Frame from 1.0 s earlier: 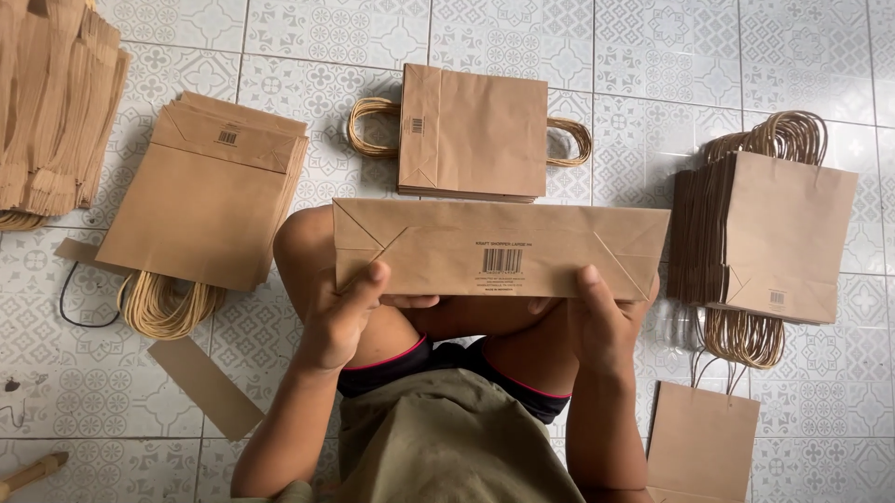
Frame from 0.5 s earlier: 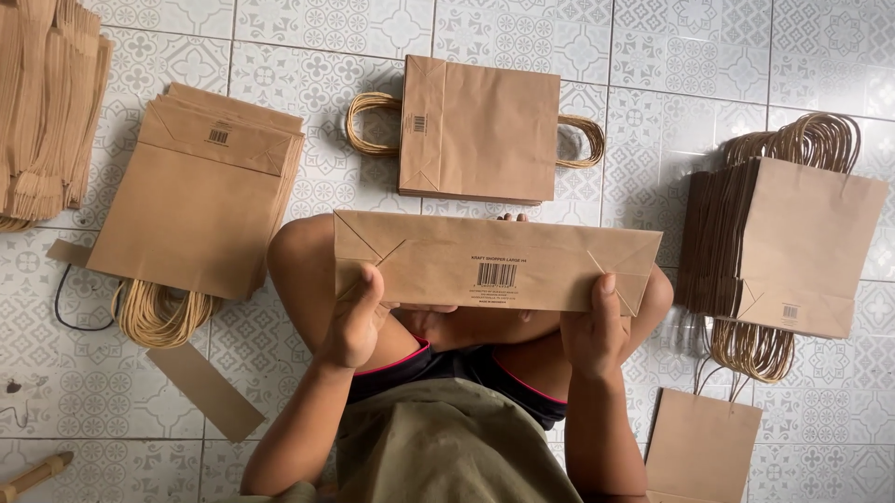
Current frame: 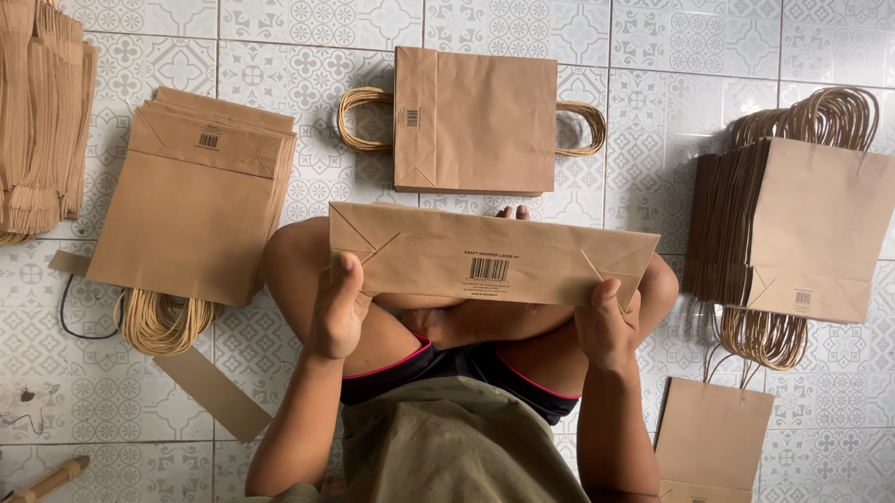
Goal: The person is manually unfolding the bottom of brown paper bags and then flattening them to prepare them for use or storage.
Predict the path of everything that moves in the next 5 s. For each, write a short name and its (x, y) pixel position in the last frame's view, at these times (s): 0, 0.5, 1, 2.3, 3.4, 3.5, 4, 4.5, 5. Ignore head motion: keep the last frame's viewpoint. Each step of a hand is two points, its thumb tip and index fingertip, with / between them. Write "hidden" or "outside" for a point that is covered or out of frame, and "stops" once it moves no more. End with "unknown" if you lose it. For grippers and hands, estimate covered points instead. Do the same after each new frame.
brown paper bag with handles: (491, 257) (484, 249) (495, 178) (488, 98) (509, 82) (465, 66) (475, 91) (452, 83) (461, 87)
left hand: (345, 253)/(397, 254) (370, 270)/(377, 299) (392, 268)/(393, 272) (422, 151)/(417, 138) (495, 206)/(459, 107) (490, 192)/(463, 124) (411, 122)/(413, 132) (402, 117)/(389, 95) (417, 127)/(391, 96)
right hand: (617, 262)/(588, 287) (652, 264)/(566, 281) (568, 250)/(576, 224) (554, 146)/(557, 123) (528, 152)/(539, 152) (478, 194)/(468, 134) (488, 165)/(511, 101) (544, 127)/(545, 113) (550, 125)/(547, 110)

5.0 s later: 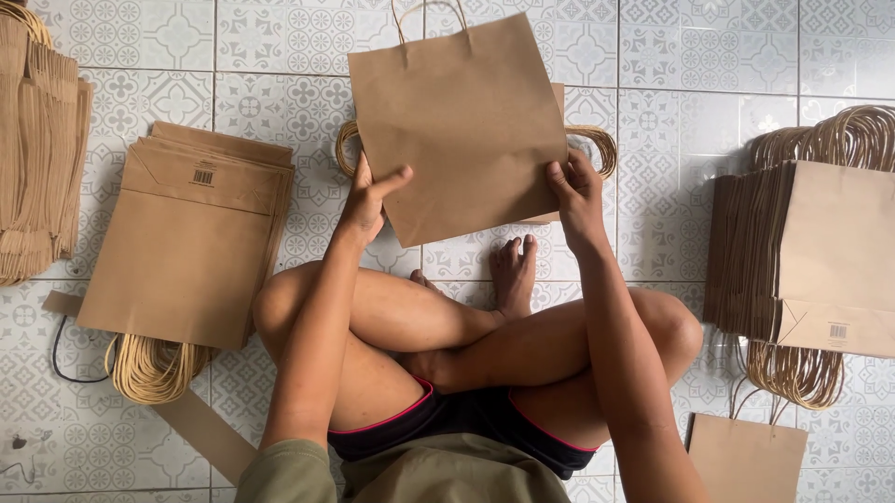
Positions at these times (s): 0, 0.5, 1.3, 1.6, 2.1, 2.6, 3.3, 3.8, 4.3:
brown paper bag with handles: (459, 129) (495, 153) (504, 175) (507, 199) (523, 212) (469, 142) (459, 150) (463, 152) (465, 155)
left hand: (414, 172)/(388, 140) (428, 194)/(421, 180) (381, 174)/(418, 186) (413, 191)/(438, 180) (421, 180)/(408, 146) (374, 154)/(355, 134) (380, 150)/(366, 132) (392, 157)/(377, 132) (397, 163)/(380, 137)
right hand: (553, 164)/(550, 148) (562, 169)/(570, 147) (627, 158)/(623, 148) (657, 163)/(646, 156) (638, 159)/(629, 146) (702, 141)/(647, 136) (611, 143)/(605, 134) (606, 152)/(608, 139) (611, 152)/(613, 140)

